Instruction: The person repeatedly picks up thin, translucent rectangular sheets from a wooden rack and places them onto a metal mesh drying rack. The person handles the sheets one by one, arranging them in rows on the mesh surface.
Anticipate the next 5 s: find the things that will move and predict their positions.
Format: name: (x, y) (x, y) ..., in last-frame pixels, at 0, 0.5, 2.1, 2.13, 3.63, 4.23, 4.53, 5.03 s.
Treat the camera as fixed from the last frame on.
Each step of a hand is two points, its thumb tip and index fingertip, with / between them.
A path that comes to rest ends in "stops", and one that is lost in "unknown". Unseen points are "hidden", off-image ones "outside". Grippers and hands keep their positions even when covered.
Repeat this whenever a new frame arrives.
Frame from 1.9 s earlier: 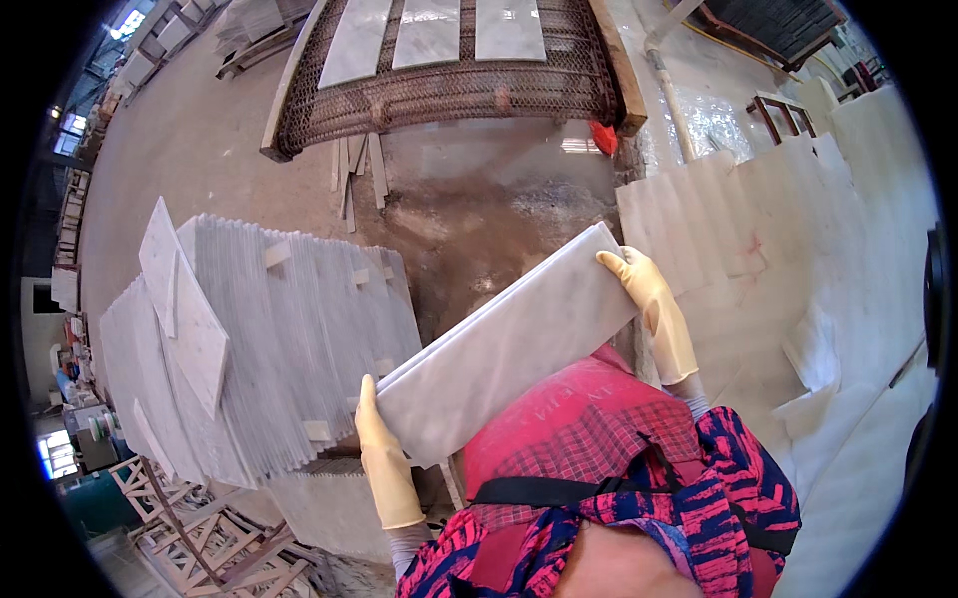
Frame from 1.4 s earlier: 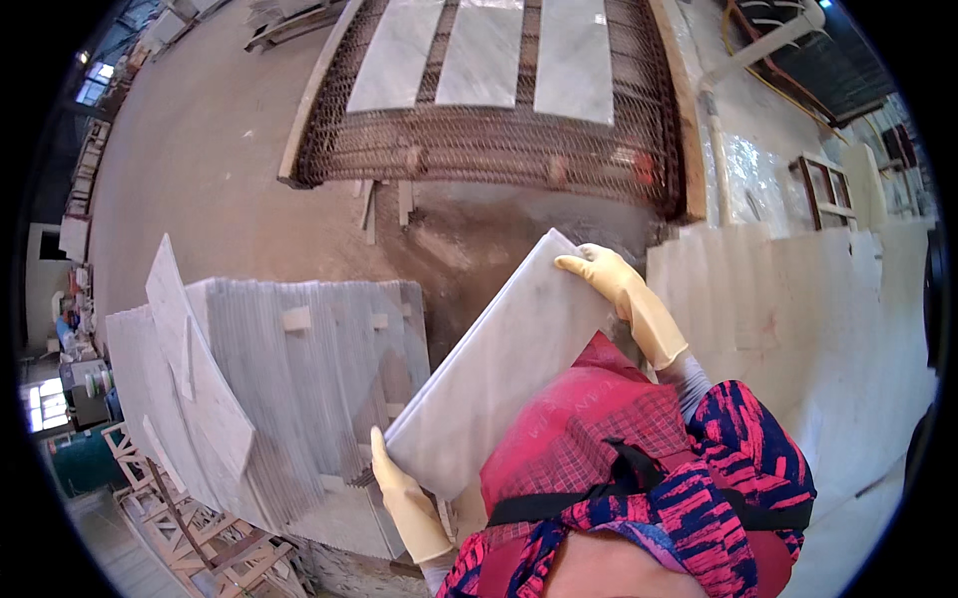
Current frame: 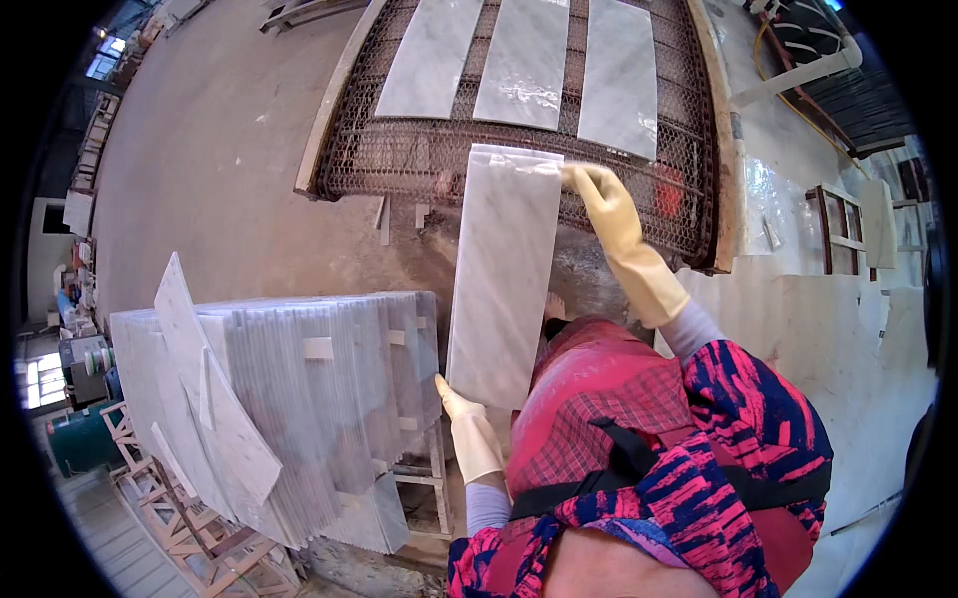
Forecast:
stack of white marble tiles: (503, 274) (504, 269) (493, 285) (484, 290) (484, 277) (490, 278) (470, 267) (498, 249)
left hand: (433, 373)/(455, 366) (441, 370)/(452, 363) (467, 392)/(434, 367) (468, 396)/(431, 370) (459, 393)/(422, 364) (474, 378)/(432, 341) (466, 361)/(433, 320) (478, 338)/(452, 293)
right hand: (574, 172)/(564, 168) (515, 321)/(506, 318) (501, 318)/(486, 328) (495, 320)/(480, 331) (500, 372)/(494, 364) (491, 377)/(495, 362) (477, 377)/(481, 354) (504, 365)/(508, 345)

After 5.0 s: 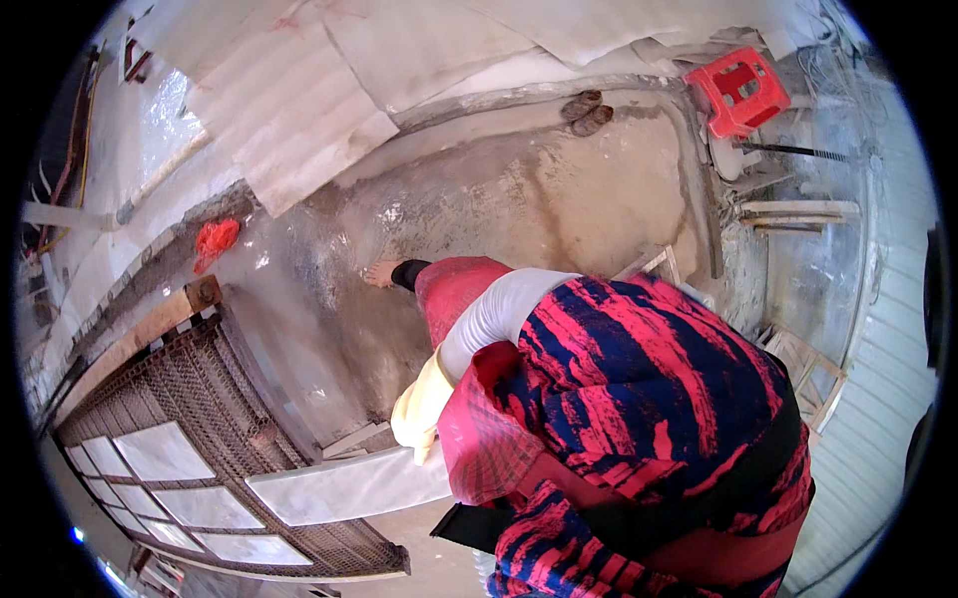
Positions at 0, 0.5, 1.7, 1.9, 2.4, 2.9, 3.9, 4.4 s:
left hand: (425, 430)/(407, 455) (422, 433)/(406, 457) (453, 450)/(439, 471) (446, 456)/(435, 465) (442, 457)/(432, 465) (439, 451)/(429, 455) (439, 456)/(432, 459) (432, 458)/(424, 460)
right hand: (419, 461)/(406, 446) (421, 451)/(413, 432) (478, 213)/(493, 202) (495, 212)/(509, 205) (496, 202)/(496, 200) (464, 202)/(463, 207) (466, 189)/(471, 187) (487, 162)/(503, 163)

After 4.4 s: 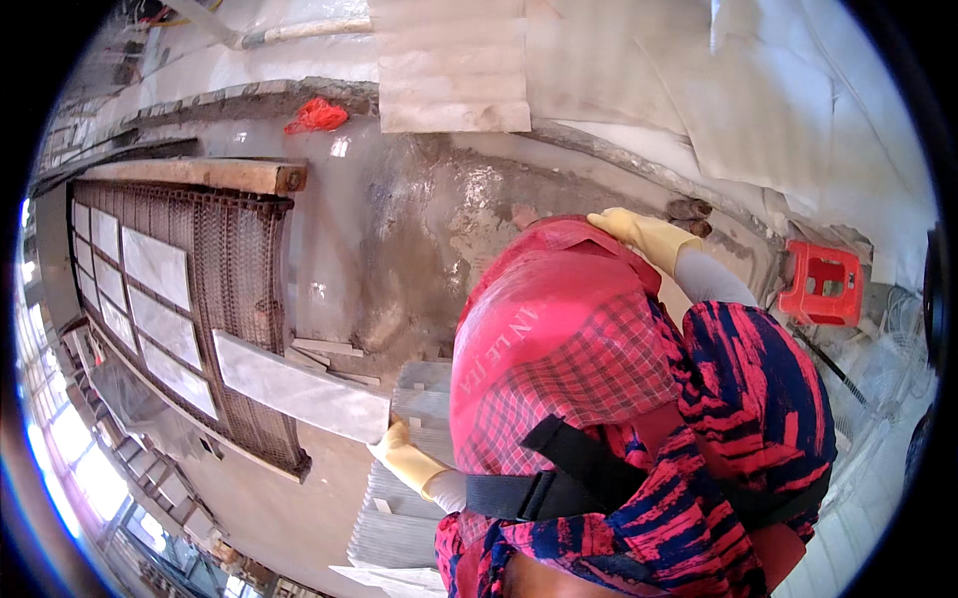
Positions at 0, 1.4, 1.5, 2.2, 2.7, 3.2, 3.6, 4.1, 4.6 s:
stack of white marble tiles: (296, 390) (294, 389) (295, 375) (305, 380) (307, 385) (297, 396) (315, 385) (310, 384) (306, 388)
white marble tile: hidden hidden hidden hidden hidden hidden (295, 423) (297, 439) (297, 451)
left hand: (386, 418)/(378, 415) (374, 414)/(361, 411) (375, 405)/(360, 401) (371, 417)/(365, 416) (380, 444)/(376, 425) (378, 444)/(374, 423) (382, 441)/(380, 412) (378, 444)/(369, 417) (371, 445)/(368, 420)
right hand: (588, 221)/(600, 227) (572, 244)/(574, 251) (574, 240)/(576, 248) (444, 235)/(451, 241) (364, 401)/(386, 387) (356, 431)/(371, 410) (365, 369)/(372, 351) (371, 388)/(375, 369) (361, 398)/(362, 382)

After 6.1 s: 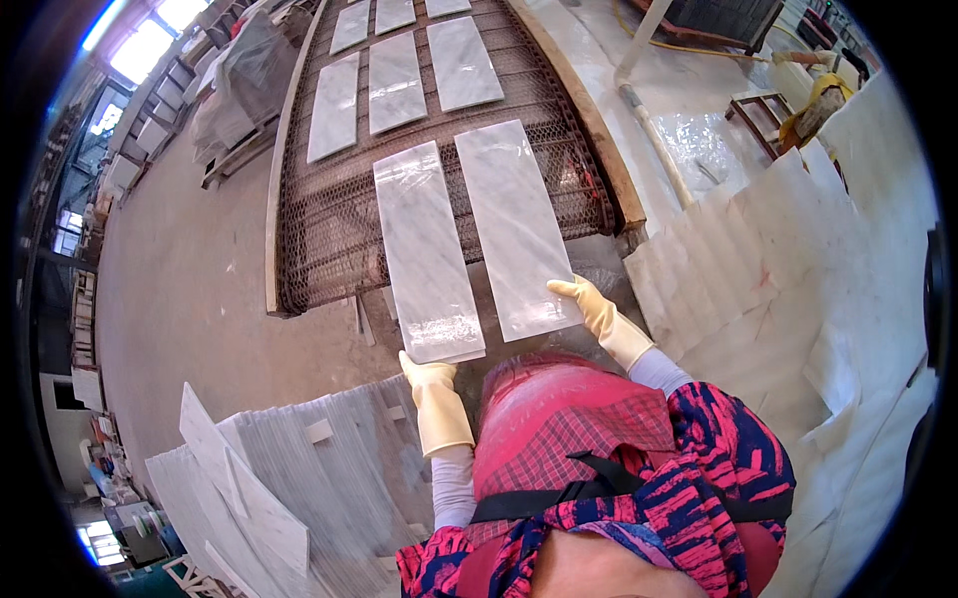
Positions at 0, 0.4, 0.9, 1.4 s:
white marble tile: (516, 227) (516, 226) (534, 212) (534, 212)
left hand: (400, 351)/(416, 332) (400, 346)/(417, 325) (408, 334)/(420, 319) (443, 333)/(396, 332)
right hand: (551, 283)/(538, 276) (556, 273)/(548, 276) (586, 257)/(587, 251) (482, 305)/(482, 321)

